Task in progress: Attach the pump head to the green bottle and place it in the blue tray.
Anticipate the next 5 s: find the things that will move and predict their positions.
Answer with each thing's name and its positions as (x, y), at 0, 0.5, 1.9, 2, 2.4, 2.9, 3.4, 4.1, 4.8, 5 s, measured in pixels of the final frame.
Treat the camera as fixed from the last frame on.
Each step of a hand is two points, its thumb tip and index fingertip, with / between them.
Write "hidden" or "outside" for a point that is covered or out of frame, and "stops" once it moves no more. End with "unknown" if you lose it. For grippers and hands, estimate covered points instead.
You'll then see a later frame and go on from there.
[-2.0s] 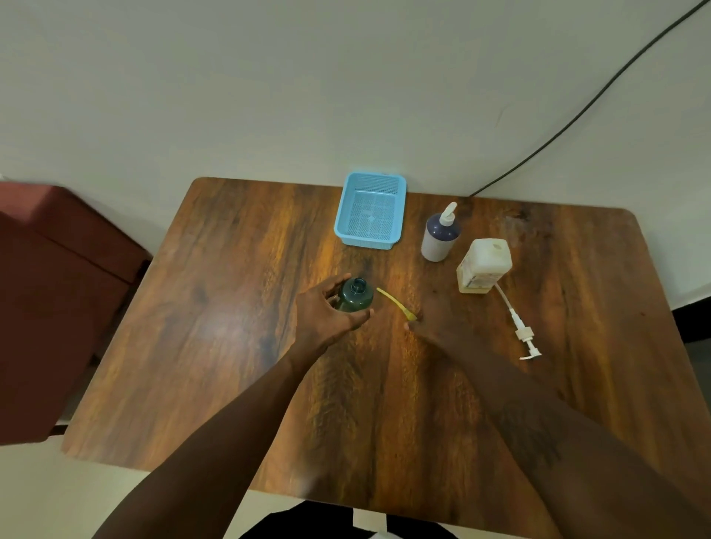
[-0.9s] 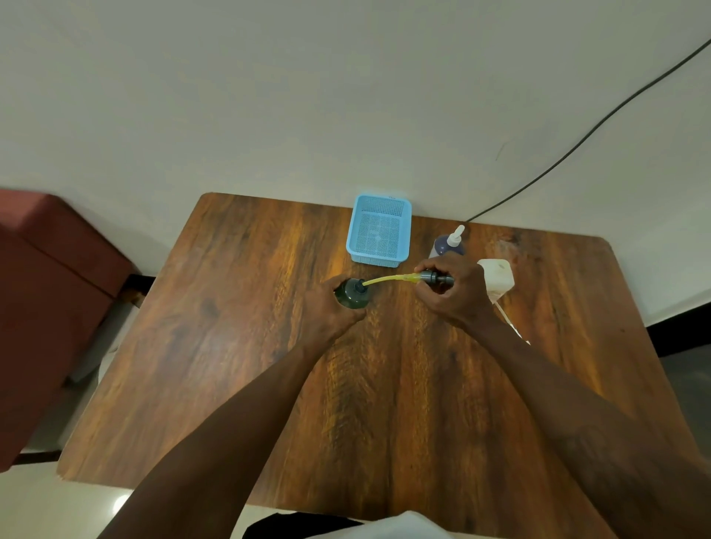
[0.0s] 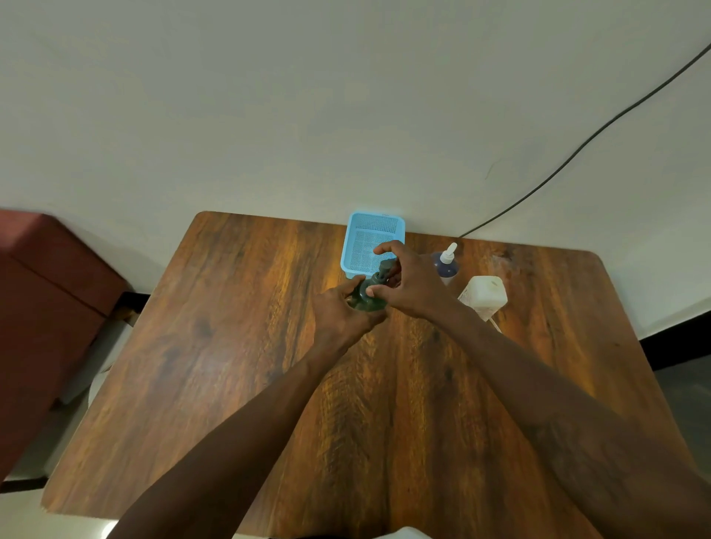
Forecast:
green bottle: (371, 296) (374, 280) (384, 273) (387, 280) (382, 273) (373, 259) (372, 248) (372, 229) (365, 226) (364, 225)
dark pump head with yellowish straw: (383, 272) (383, 259) (398, 248) (395, 239) (392, 232) (381, 225) (384, 214) (378, 197) (370, 199) (366, 199)
left hand: (387, 312)/(368, 276) (393, 296)/(371, 263) (401, 286)/(378, 252) (403, 282)/(379, 251) (403, 271)/(376, 245) (395, 264)/(366, 237) (394, 257)/(368, 230) (380, 229)/(367, 213) (364, 220)/(362, 216) (363, 224)/(357, 216)
right hand: (370, 289)/(378, 255) (370, 267)/(392, 221) (375, 252)/(398, 239) (375, 248)/(392, 227) (374, 242)/(381, 214) (371, 233)/(373, 211) (360, 218)/(376, 216) (374, 211)/(375, 190) (366, 213)/(368, 198) (362, 219)/(367, 197)

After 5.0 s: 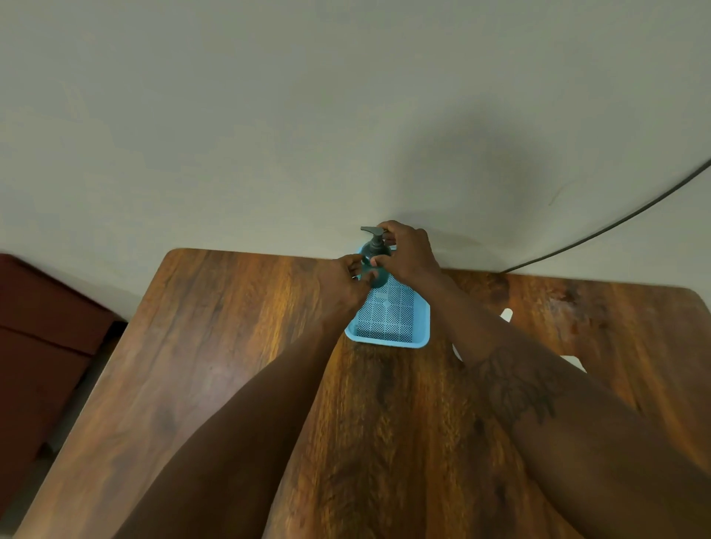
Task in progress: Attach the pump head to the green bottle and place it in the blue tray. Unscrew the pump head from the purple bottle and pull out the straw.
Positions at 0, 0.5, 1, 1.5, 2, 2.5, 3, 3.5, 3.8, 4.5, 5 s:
purple bottle with white label: (457, 351) (457, 351) (472, 337) (465, 339) (445, 359) (411, 372) (401, 388) (396, 377) (391, 367) (391, 378) (355, 391)
small white pump head with straw: (505, 316) (505, 316) (506, 324) (510, 323) (503, 345) (450, 365) (441, 378) (426, 365) (413, 360) (445, 333) (445, 385)
left hand: (373, 273)/(365, 260) (456, 320)/(440, 284) (512, 354)/(497, 321) (527, 375)/(485, 319) (524, 415)/(477, 350) (493, 453)/(452, 374) (472, 483)/(428, 400) (441, 446)/(411, 387) (433, 439)/(402, 378) (449, 475)/(402, 382) (391, 463)/(352, 399)
right hand: (372, 266)/(378, 234) (457, 275)/(460, 261) (497, 336)/(512, 329) (514, 322)/(515, 309) (490, 371)/(526, 371) (436, 411)/(469, 380) (411, 422)/(442, 370) (402, 408)/(441, 353) (417, 403)/(453, 302) (446, 388)/(460, 337) (440, 419)/(458, 393)

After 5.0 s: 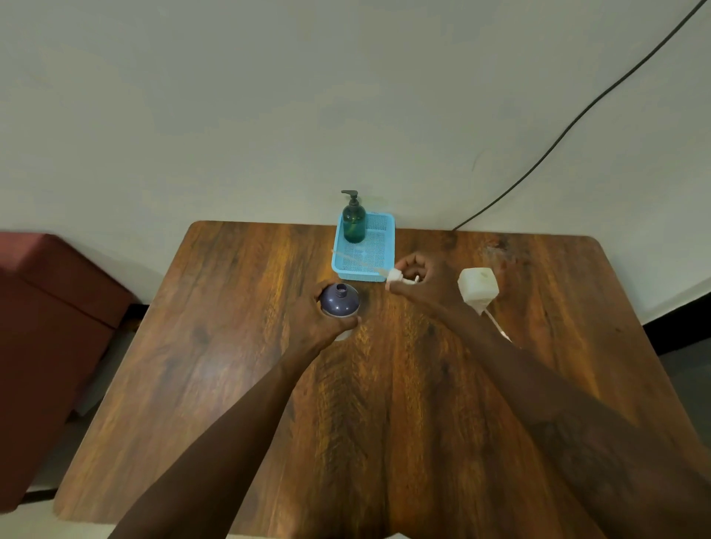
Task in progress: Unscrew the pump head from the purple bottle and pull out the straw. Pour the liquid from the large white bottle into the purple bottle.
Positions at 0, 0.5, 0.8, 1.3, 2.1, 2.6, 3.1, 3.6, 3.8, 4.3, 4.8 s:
purple bottle with white label: (340, 307) (335, 321) (338, 327) (352, 323) (439, 295) (441, 292) (439, 288) (434, 282) stops
small white pump head with straw: (394, 276) (393, 341) (390, 349) (396, 346) stops
large white square bottle: (477, 289) (477, 289) (477, 289) (477, 289) (477, 289) (478, 292) (489, 265) (487, 258) (491, 258) (497, 252) (499, 249)
left hand: (360, 321)/(335, 286) (350, 339)/(328, 305) (353, 345)/(331, 311) (370, 340)/(347, 306) (458, 317)/(436, 276) (456, 312)/(438, 274) (454, 303)/(435, 266) (454, 296)/(429, 259) stops
right hand: (388, 286)/(399, 271) (387, 345)/(396, 342) (383, 353)/(395, 349) (396, 333)/(413, 317) (468, 308)/(501, 267) (463, 307)/(483, 273) (466, 279)/(487, 239) (465, 274)/(484, 231) (469, 273)/(484, 231) (470, 272)/(480, 229) (471, 268)/(476, 227)

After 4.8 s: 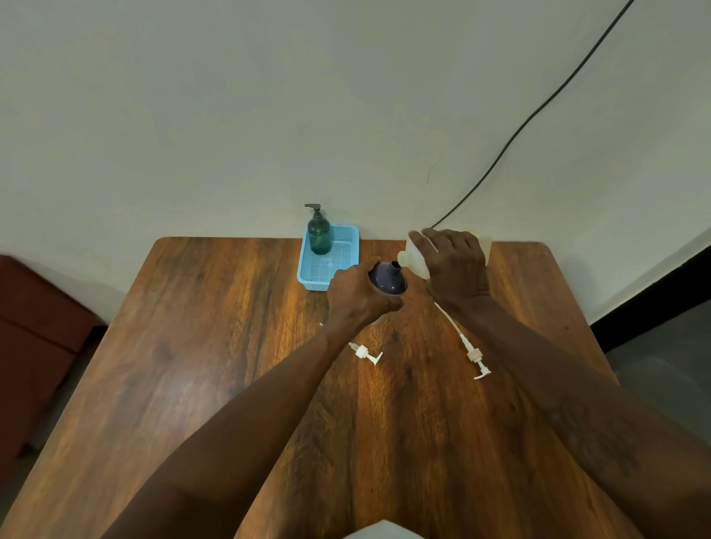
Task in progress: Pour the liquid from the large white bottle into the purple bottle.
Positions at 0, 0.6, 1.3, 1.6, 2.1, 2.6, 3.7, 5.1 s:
large white square bottle: (444, 253) (446, 252) (444, 245) (442, 243) (441, 239) (440, 236) stops
right hand: (423, 272)/(425, 235) (429, 270)/(422, 234) (426, 269)/(419, 233) (426, 267)/(417, 231) (425, 266)/(415, 230) (423, 262)/(413, 227) (422, 259)/(412, 223) (426, 256)/(412, 221)

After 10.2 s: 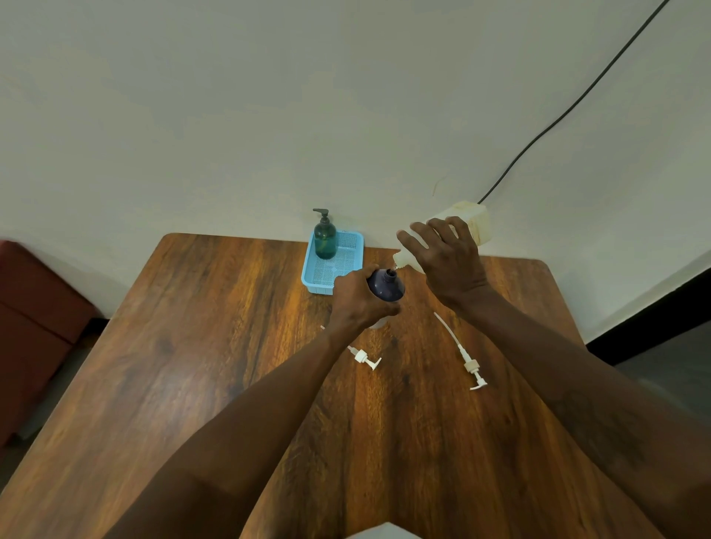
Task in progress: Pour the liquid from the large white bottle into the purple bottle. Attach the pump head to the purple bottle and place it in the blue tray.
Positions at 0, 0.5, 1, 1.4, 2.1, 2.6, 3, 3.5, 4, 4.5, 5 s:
purple bottle with white label: (384, 291) (386, 291) (386, 292) (388, 292) (391, 293) (392, 294) (392, 293) (390, 292) (385, 304) (383, 308) (359, 315)
large white square bottle: (444, 237) (445, 235) (446, 235) (446, 235) (446, 235) (447, 235) (447, 238) (432, 265) (436, 311) (438, 321) (448, 313)
left hand: (403, 307)/(382, 274) (403, 307)/(382, 274) (405, 308)/(384, 275) (406, 308)/(385, 274) (408, 309)/(388, 275) (409, 310)/(390, 277) (410, 308)/(390, 275) (410, 310)/(390, 276) (401, 321)/(385, 289) (400, 325)/(383, 291) (376, 330)/(357, 299)
right hand: (428, 259)/(413, 231) (427, 259)/(413, 230) (428, 258)/(414, 231) (426, 259)/(413, 231) (423, 262)/(410, 235) (424, 265)/(411, 239) (422, 265)/(411, 239) (412, 283)/(421, 242) (425, 319)/(447, 285) (424, 334)/(445, 297) (387, 308)/(390, 310)

